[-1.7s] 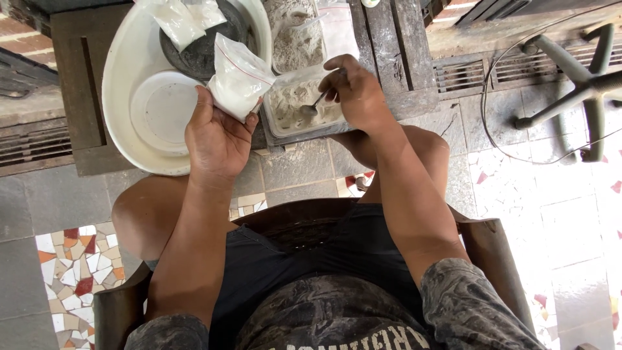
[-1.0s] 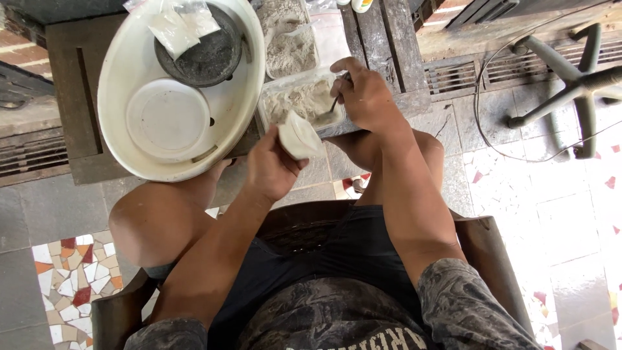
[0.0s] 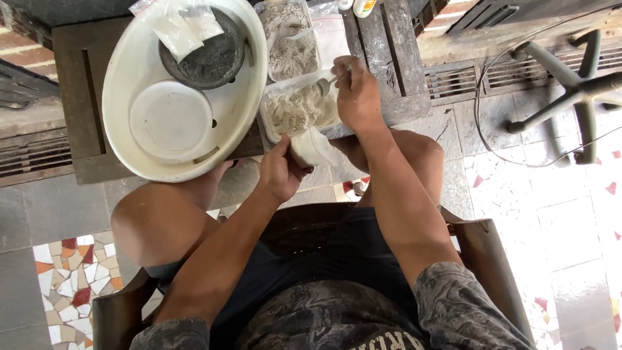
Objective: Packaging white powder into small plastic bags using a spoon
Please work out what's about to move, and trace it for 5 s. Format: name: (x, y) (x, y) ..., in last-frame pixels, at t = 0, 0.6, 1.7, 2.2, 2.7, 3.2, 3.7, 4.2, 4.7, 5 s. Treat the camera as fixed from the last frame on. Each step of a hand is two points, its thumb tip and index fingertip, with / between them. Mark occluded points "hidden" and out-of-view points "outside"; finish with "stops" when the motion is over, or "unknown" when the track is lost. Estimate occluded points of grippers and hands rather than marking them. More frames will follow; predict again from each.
small zip bag of white powder: (313, 149) (288, 125) (283, 105) (276, 100) (277, 103) (249, 92) (255, 94) (263, 103) (274, 110) (275, 109)
metal spoon: (333, 79) (347, 77) (353, 66) (328, 77) (315, 82) (326, 91) (326, 93) (339, 81) (348, 72) (345, 73)
left hand: (284, 136)/(303, 135) (256, 117)/(279, 120) (243, 101)/(261, 110) (237, 102)/(262, 97) (236, 105)/(262, 100) (209, 100)/(239, 95) (212, 100)/(243, 95) (225, 104)/(244, 99) (236, 105)/(253, 108) (237, 104)/(252, 106)
right hand: (342, 70)/(334, 67) (368, 59)/(360, 59) (389, 43)/(383, 38) (356, 67)/(348, 61) (355, 82)/(335, 79) (353, 69)/(343, 67) (346, 76)/(340, 75) (370, 60)/(363, 54) (387, 48)/(380, 44) (380, 50)/(374, 46)

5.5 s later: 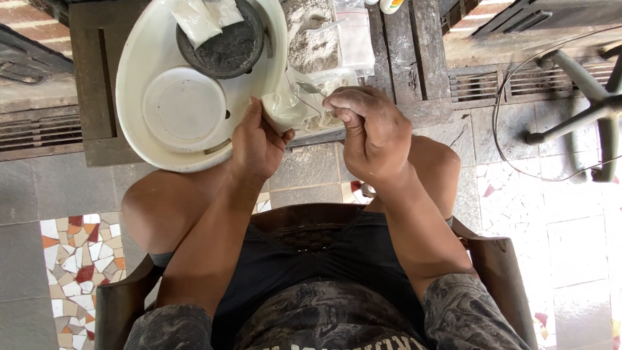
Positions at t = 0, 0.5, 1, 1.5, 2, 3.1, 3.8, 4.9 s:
small zip bag of white powder: (288, 103) (272, 92) (273, 95) (283, 98) (290, 102) (259, 86) (263, 87) (277, 95)
metal spoon: (322, 93) (358, 84) (355, 84) (372, 70) (370, 72) (330, 90) (337, 94) (372, 73)
left hand: (251, 98)/(274, 99) (236, 95)/(258, 90) (237, 100)/(259, 92) (245, 96)/(264, 94) (253, 98)/(270, 99) (222, 89)/(244, 84) (226, 91)/(247, 86) (239, 94)/(258, 95)
right hand: (343, 107)/(333, 100) (395, 58)/(387, 57) (379, 67)/(369, 69) (412, 53)/(407, 46) (414, 52)/(408, 45) (352, 74)/(346, 74) (360, 73)/(354, 72) (411, 54)/(407, 45)

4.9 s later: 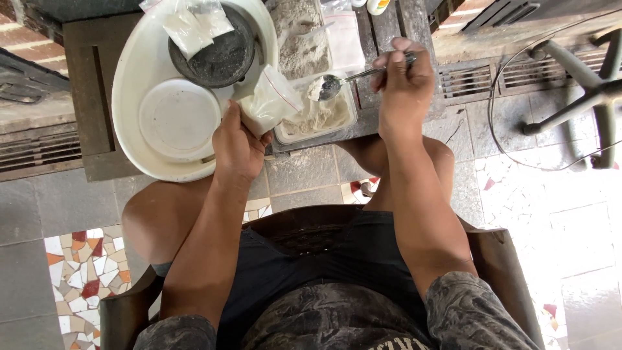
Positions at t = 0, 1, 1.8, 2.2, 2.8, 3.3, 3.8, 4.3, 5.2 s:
small zip bag of white powder: (269, 101) (287, 115) (265, 102) (268, 104) (280, 112) (285, 111) (265, 101) (301, 128) (282, 112)
metal spoon: (361, 75) (318, 102) (343, 87) (344, 86) (353, 78) (321, 95) (352, 80) (343, 88) (362, 77)
left hand: (232, 103)/(251, 102) (247, 108)/(266, 110) (226, 104)/(251, 103) (229, 106)/(252, 108) (244, 107)/(261, 111) (249, 109)/(269, 110) (228, 105)/(251, 104) (265, 123)/(282, 122) (242, 109)/(262, 110)
right hand: (398, 54)/(393, 46) (337, 106)/(327, 105) (357, 73)/(353, 73) (366, 72)/(360, 68) (395, 56)/(391, 51) (344, 99)/(335, 99) (383, 59)/(375, 61) (359, 72)/(354, 70) (413, 50)/(411, 40)

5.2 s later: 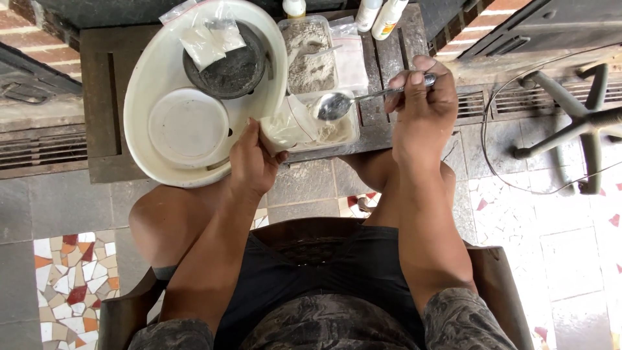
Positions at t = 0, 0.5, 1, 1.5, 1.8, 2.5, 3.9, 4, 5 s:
small zip bag of white powder: (290, 124) (289, 125) (286, 121) (285, 123) (290, 119) (321, 106) (306, 115) (317, 112) (207, 81)
metal spoon: (369, 95) (351, 106) (365, 90) (344, 111) (336, 111) (311, 111) hidden hidden (338, 111)
left hand: (251, 119)/(270, 122) (252, 119)/(271, 123) (246, 120)/(270, 120) (246, 121)/(271, 121) (249, 118)/(276, 115) (278, 123)/(296, 120) (279, 126)/(292, 115) (277, 124)/(298, 117) (162, 82)/(186, 81)
right hand: (418, 74)/(416, 65) (387, 91)/(380, 83) (411, 77)/(405, 64) (368, 100)/(377, 92) (299, 123)/(303, 107) (328, 102)/(331, 104) (316, 112)/(322, 108) (322, 111)/(326, 109) (351, 107)/(370, 94)

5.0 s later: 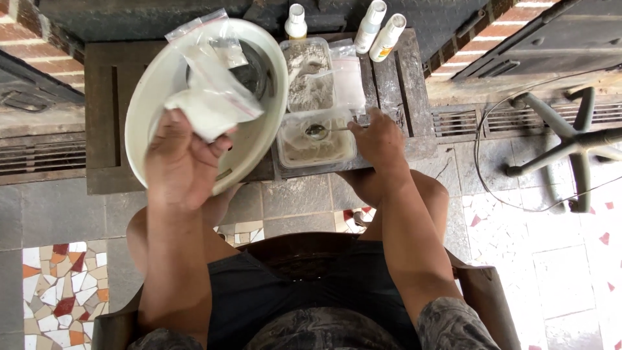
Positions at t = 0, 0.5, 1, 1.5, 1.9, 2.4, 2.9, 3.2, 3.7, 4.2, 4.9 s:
small zip bag of white powder: (214, 103) (236, 104) (244, 112) (261, 124) (272, 130) (278, 133) (284, 136) (287, 134) (287, 136) (283, 130) (291, 133)
metal spoon: (337, 128) (330, 125) (317, 126) (341, 119) (362, 114) (355, 117) (348, 124) (335, 133) (336, 129) (344, 126) hidden
left hand: (170, 104)/(193, 102) (207, 115)/(223, 111) (217, 117)/(230, 112) (235, 117)/(247, 129) (247, 119)/(259, 137) (253, 122)/(262, 142) (258, 124)/(269, 135) (261, 129)/(273, 133) (247, 125)/(281, 127) (240, 126)/(272, 127) (252, 128)/(276, 128)
right hand: (350, 125)/(368, 113) (341, 116)/(341, 117) (331, 120)/(329, 121) (377, 104)/(358, 110) (435, 103)/(405, 104) (419, 107)/(396, 108) (395, 117)/(373, 118) (361, 132)/(357, 132) (375, 136)/(358, 138) (371, 116)/(362, 121) (307, 141)/(314, 129)

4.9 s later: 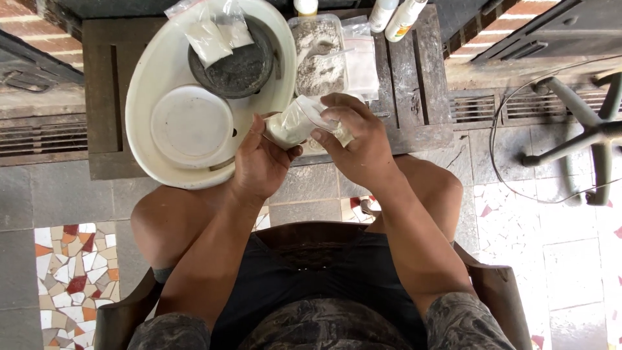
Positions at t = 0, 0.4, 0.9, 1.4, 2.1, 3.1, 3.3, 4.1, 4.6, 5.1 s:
small zip bag of white powder: (297, 122) (302, 123) (306, 133) (307, 138) (167, 97) (145, 97) stops
empty clear zip bag: hidden hidden hidden hidden hidden hidden hidden (363, 64) (392, 50) (273, 130)
left hand: (256, 115)/(281, 114) (266, 119)/(288, 118) (305, 146)/(294, 116) (299, 143)/(298, 143) (145, 90)/(144, 93) (239, 104)/(236, 131) (244, 109)/(248, 117) (262, 111)/(260, 103) (280, 114)/(279, 106) (300, 133)/(280, 97)
right hand: (314, 130)/(322, 117) (320, 125)/(326, 123) (318, 135)/(321, 138) (316, 141)/(315, 138) (339, 115)/(339, 90) (354, 109)/(351, 102) (386, 77)/(381, 76) (379, 69)/(380, 76) (407, 44)/(402, 46) (291, 175)/(293, 159)

